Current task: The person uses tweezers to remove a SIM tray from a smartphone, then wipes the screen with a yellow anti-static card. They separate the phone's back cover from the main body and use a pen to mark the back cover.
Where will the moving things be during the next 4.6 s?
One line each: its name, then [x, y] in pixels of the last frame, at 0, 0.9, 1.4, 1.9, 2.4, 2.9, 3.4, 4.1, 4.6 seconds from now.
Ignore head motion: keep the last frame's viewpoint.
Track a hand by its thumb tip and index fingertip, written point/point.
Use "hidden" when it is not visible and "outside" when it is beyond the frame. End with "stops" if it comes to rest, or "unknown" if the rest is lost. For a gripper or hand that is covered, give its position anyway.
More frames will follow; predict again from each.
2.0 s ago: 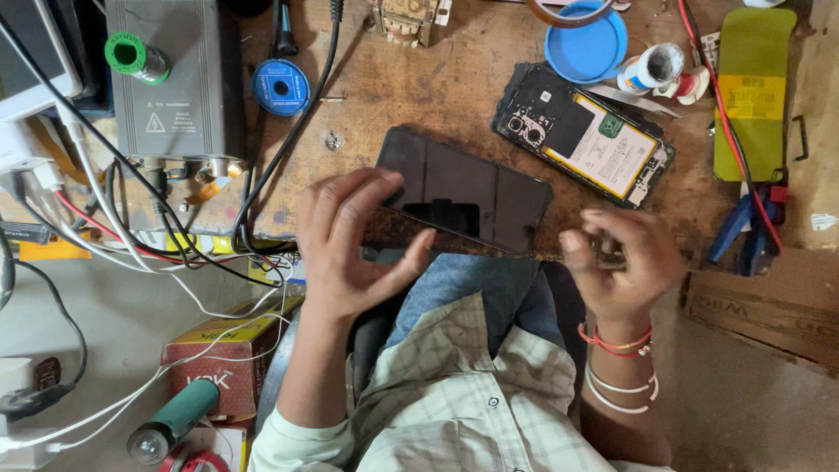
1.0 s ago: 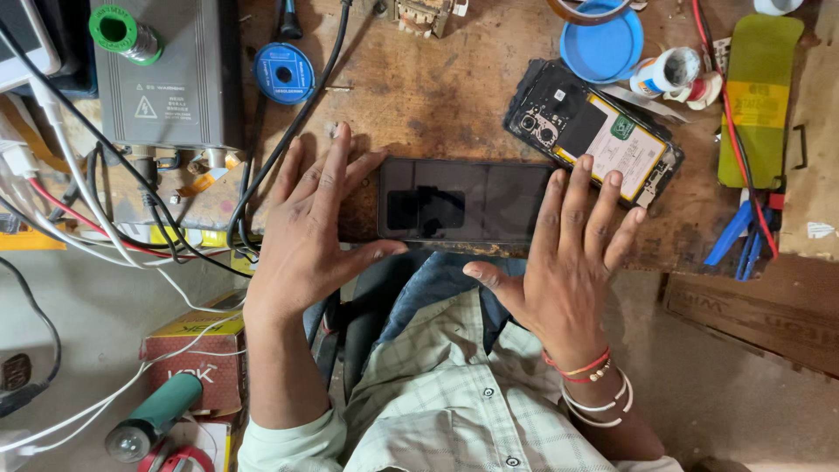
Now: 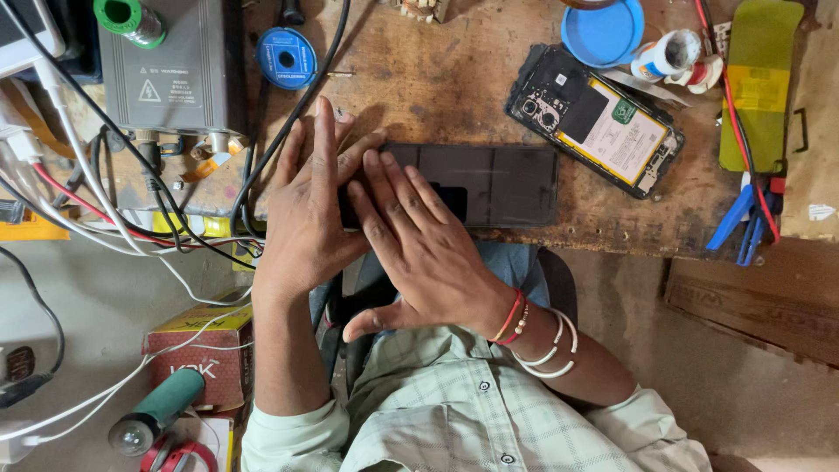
blue smartphone with black screen: [459, 185] [480, 179] [503, 186] [520, 216] [524, 274] [532, 273] [428, 182] [397, 187] [392, 187]
curved metal tweezers: [645, 87] [645, 87] [645, 87] [645, 87] [645, 87] [645, 87] [645, 87] [663, 73] [736, 118]
left hand: [373, 190]/[318, 102] [449, 231]/[430, 123] [476, 225]/[489, 145] [472, 278]/[461, 182] [490, 283]/[494, 246] [407, 246]/[428, 212] [427, 212]/[397, 110] [406, 219]/[402, 101] [409, 218]/[404, 109]
right hand: [348, 338]/[361, 179] [477, 266]/[549, 188] [504, 271]/[578, 190] [596, 284]/[605, 199] [554, 280]/[574, 249] [564, 278]/[589, 253] [527, 284]/[552, 251] [705, 106]/[696, 84] [718, 159]/[743, 122]

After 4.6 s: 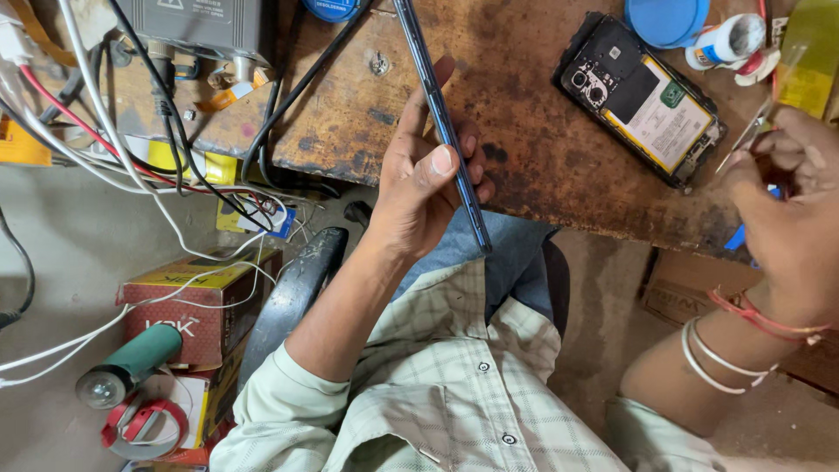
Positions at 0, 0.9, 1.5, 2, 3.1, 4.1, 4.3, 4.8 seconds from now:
blue smartphone with black screen: [439, 118] [419, 127] [425, 130] [422, 128] [420, 130] [420, 136] [419, 135] [428, 142]
curved metal tweezers: [758, 121] [586, 262] [572, 282] [594, 250] [578, 279] [593, 271] [567, 281] [603, 247]
left hand: [447, 158]/[445, 63] [454, 174]/[430, 110] [466, 171]/[427, 113] [466, 172]/[421, 113] [480, 173]/[421, 128] [484, 174]/[419, 136] [481, 171]/[420, 137] [484, 182]/[422, 129]
right hand: [735, 160]/[764, 126] [544, 250]/[596, 235] [529, 249]/[562, 256] [557, 240]/[588, 231] [538, 243]/[573, 250] [545, 238]/[578, 245] [532, 241]/[560, 254] [561, 234]/[586, 227]

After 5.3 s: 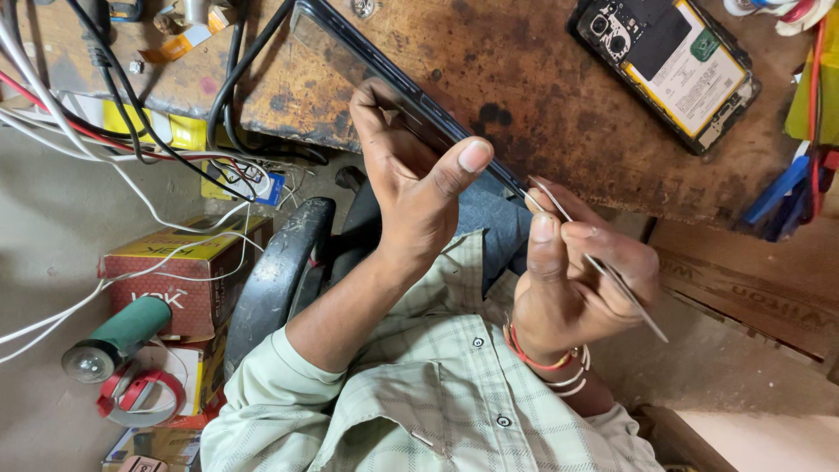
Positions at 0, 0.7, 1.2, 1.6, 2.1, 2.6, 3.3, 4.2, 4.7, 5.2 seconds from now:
blue smartphone with black screen: [409, 102] [397, 103] [405, 106] [399, 105] [397, 105] [404, 108] [392, 110] [403, 136] [391, 137] [391, 133]
curved metal tweezers: [598, 262] [552, 265] [613, 239] [608, 251] [582, 266] [618, 239] [563, 270] [566, 371] [557, 383] [552, 374]
left hand: [483, 148]/[407, 98] [475, 146]/[407, 115] [476, 154]/[402, 102] [478, 151]/[405, 107] [474, 150]/[400, 109] [479, 159]/[402, 96] [473, 149]/[402, 116] [444, 201]/[413, 85] [443, 209]/[394, 83] [450, 206]/[394, 80]
right hand: [549, 222]/[586, 229] [520, 225]/[540, 240] [567, 218]/[606, 209] [557, 217]/[592, 221] [536, 223]/[573, 236] [557, 216]/[592, 215] [520, 232]/[552, 241] [525, 311]/[574, 321] [526, 321]/[570, 325] [521, 313]/[563, 320]

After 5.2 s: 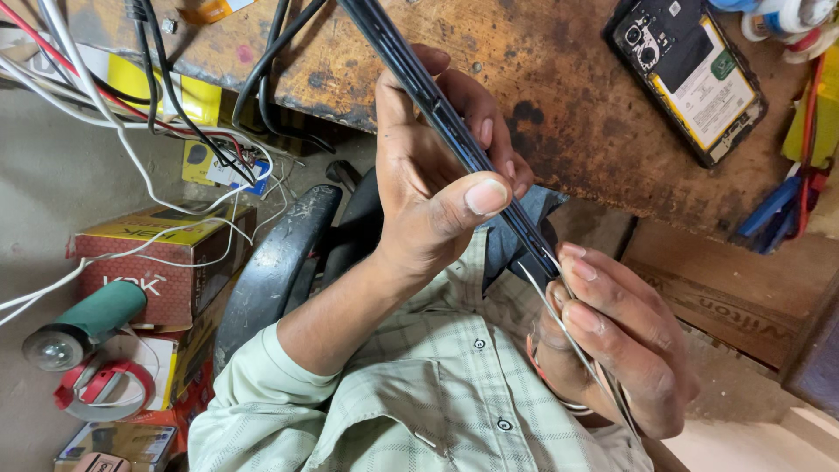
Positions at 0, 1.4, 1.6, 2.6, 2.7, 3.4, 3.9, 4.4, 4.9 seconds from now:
blue smartphone with black screen: [439, 115] [434, 107] [447, 110] [420, 109] [426, 101] [460, 89] [460, 85] [471, 83] [497, 84]
curved metal tweezers: [590, 357] [621, 343] [666, 339] [608, 323] [600, 304] [616, 128] [609, 85] stops
left hand: [498, 189]/[441, 65] [539, 200]/[439, 126] [537, 198]/[444, 121] [524, 187]/[432, 145] [524, 179]/[430, 144] [498, 127]/[428, 40] [493, 128]/[422, 44] [512, 145]/[421, 44] [530, 153]/[439, 45]
right hand: [553, 300]/[594, 308] [573, 285]/[605, 297] [596, 295]/[634, 285] [567, 255]/[582, 269] [568, 249]/[581, 261] [607, 170]/[647, 108] [605, 154]/[610, 129] [556, 183]/[569, 162] [552, 184]/[566, 160]

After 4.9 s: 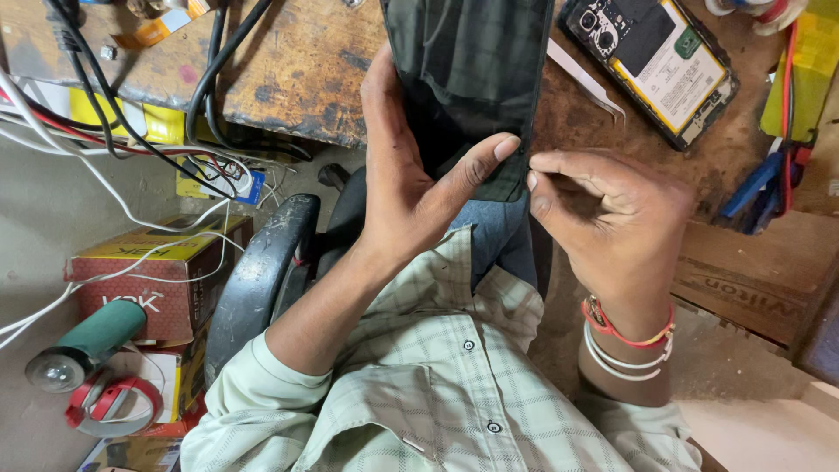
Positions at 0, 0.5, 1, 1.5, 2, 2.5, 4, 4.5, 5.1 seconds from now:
blue smartphone with black screen: [465, 81] [470, 81] [478, 79] [472, 78] [440, 76] [429, 74] [440, 74] [433, 67] [424, 60]
small SIM tray: hidden hidden hidden hidden [522, 159] [519, 152] [520, 160] [523, 149] [537, 108]
small white SIM card: hidden hidden hidden hidden hidden hidden hidden [512, 148] [523, 103]
left hand: [507, 149]/[402, 45] [507, 143]/[403, 45] [509, 146]/[411, 45] [506, 138]/[406, 37] [482, 122]/[384, 25] [476, 120]/[371, 33] [479, 113]/[366, 6] [474, 101]/[365, 1] [468, 98]/[357, 12]
right hand: [534, 179]/[545, 154] [542, 178]/[548, 148] [535, 179]/[544, 153] [529, 177]/[536, 147] [535, 184]/[559, 146] [510, 179]/[524, 162] [541, 157]/[538, 144] [548, 144]/[547, 128] [539, 96]/[538, 90]

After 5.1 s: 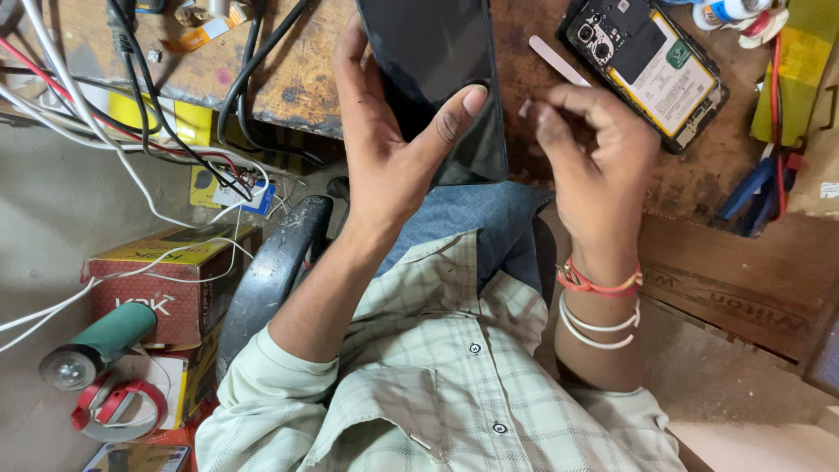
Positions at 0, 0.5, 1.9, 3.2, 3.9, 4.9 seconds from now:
blue smartphone with black screen: [435, 68] [433, 79] [488, 105] [522, 282] [490, 317] [480, 323]
small SIM tray: [537, 113] [524, 77] stops
small white SIM card: [524, 109] [502, 71] stops
left hand: [475, 103]/[375, 25] [479, 115]/[378, 23] [492, 169]/[439, 45] [504, 284]/[513, 252] [469, 312]/[480, 276] [451, 294]/[462, 258]
right hand: [539, 103]/[538, 97] [520, 154]/[525, 122] [516, 148]/[572, 73] [561, 260]/[569, 231] [524, 284]/[529, 259] [493, 271]/[496, 252]

